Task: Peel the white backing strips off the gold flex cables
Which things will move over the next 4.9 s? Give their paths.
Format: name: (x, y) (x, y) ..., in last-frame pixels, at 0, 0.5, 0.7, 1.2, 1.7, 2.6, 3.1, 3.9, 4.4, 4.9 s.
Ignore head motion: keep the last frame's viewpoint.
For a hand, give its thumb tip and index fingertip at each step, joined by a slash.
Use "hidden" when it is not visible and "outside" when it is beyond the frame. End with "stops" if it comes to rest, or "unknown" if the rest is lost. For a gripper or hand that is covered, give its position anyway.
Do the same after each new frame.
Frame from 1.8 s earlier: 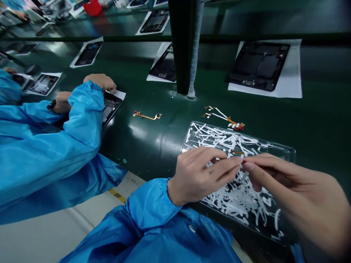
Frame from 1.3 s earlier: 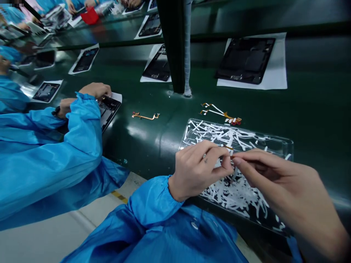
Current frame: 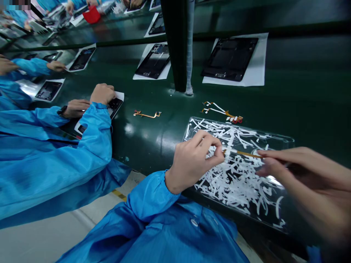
gold flex cable: (244, 153) (257, 173) (237, 160) (229, 157) (230, 153) (234, 150) (220, 149) (157, 120) stops
left hand: (216, 147)/(217, 149) (260, 183)/(262, 175) (243, 166)/(244, 164) (229, 159)/(227, 160) (240, 153)/(225, 163) (234, 153)/(240, 157) (214, 150)/(216, 154) (129, 131)/(129, 124) (131, 134)/(136, 134) (133, 135)/(137, 134)

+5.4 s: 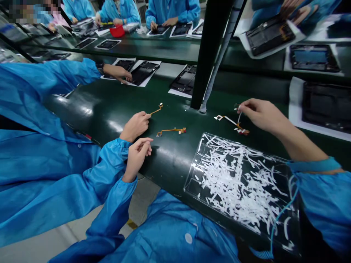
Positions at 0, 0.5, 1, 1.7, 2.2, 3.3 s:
gold flex cable: (240, 117) (245, 113) (252, 161) (243, 167) (249, 171) (258, 174)
left hand: (150, 141)/(153, 141) (178, 149)/(183, 148) (240, 165)/(242, 156) (236, 167)/(236, 166) (246, 166)/(245, 165) (233, 164)/(238, 157)
right hand: (238, 108)/(238, 112) (245, 104)/(242, 102) (261, 161)/(257, 157) (251, 174)/(246, 174) (253, 181)/(249, 175) (268, 185)/(263, 178)

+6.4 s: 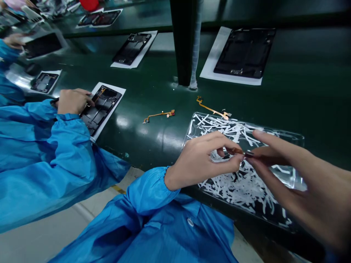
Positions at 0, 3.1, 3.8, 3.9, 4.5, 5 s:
gold flex cable: (245, 154) (201, 127) (170, 111) stops
gold flex cable: (212, 110) (212, 110) (202, 102) (204, 100) (222, 153) (228, 142)
left hand: (243, 158)/(243, 155) (197, 157)/(202, 142) (157, 136)/(159, 133) (156, 136)/(160, 134) (198, 137)/(196, 119) (230, 145)/(225, 136)
right hand: (256, 167)/(257, 132) (197, 126)/(201, 129) (199, 104)/(205, 103) (203, 104)/(207, 108) (213, 129)/(224, 144) (235, 157)/(232, 145)

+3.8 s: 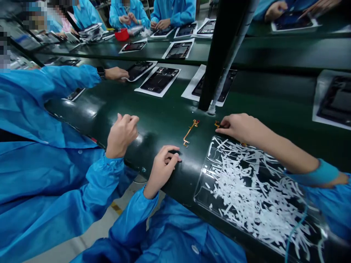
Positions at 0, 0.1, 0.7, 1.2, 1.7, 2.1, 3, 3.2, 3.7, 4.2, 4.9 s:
gold flex cable: (219, 126) (221, 124) (258, 185) (267, 174) (284, 180) (271, 173) (266, 173) (264, 172) (264, 169) (261, 172) (252, 171)
left hand: (178, 154)/(179, 150) (178, 154)/(180, 152) (231, 163)/(227, 145) (265, 175)/(258, 166) (267, 171)/(268, 162) (268, 170)/(270, 169) (248, 168)/(254, 169) (261, 173)/(265, 169) (262, 171)/(264, 168) (255, 171)/(257, 171) (243, 164)/(246, 167)
right hand: (218, 128)/(223, 127) (222, 128)/(224, 132) (252, 158)/(260, 174) (276, 189)/(268, 176) (295, 181)/(283, 181) (285, 182)/(272, 178) (286, 182)/(273, 181) (278, 178)/(267, 175) (277, 177)/(264, 174) (272, 180)/(260, 177) (264, 185)/(255, 182)

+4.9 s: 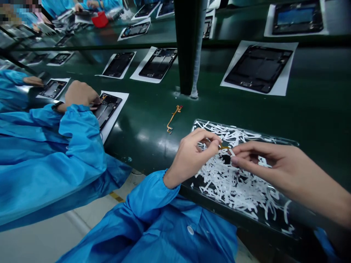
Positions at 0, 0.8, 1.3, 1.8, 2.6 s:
gold flex cable: (225, 148) (233, 153) (236, 160) (320, 172) (249, 154)
left hand: (215, 142)/(218, 144) (226, 154)/(228, 151) unknown
right hand: (232, 159)/(229, 158) (235, 156)/(230, 156) (243, 169)/(238, 167) (308, 184)/(291, 144) (260, 164)/(253, 138)

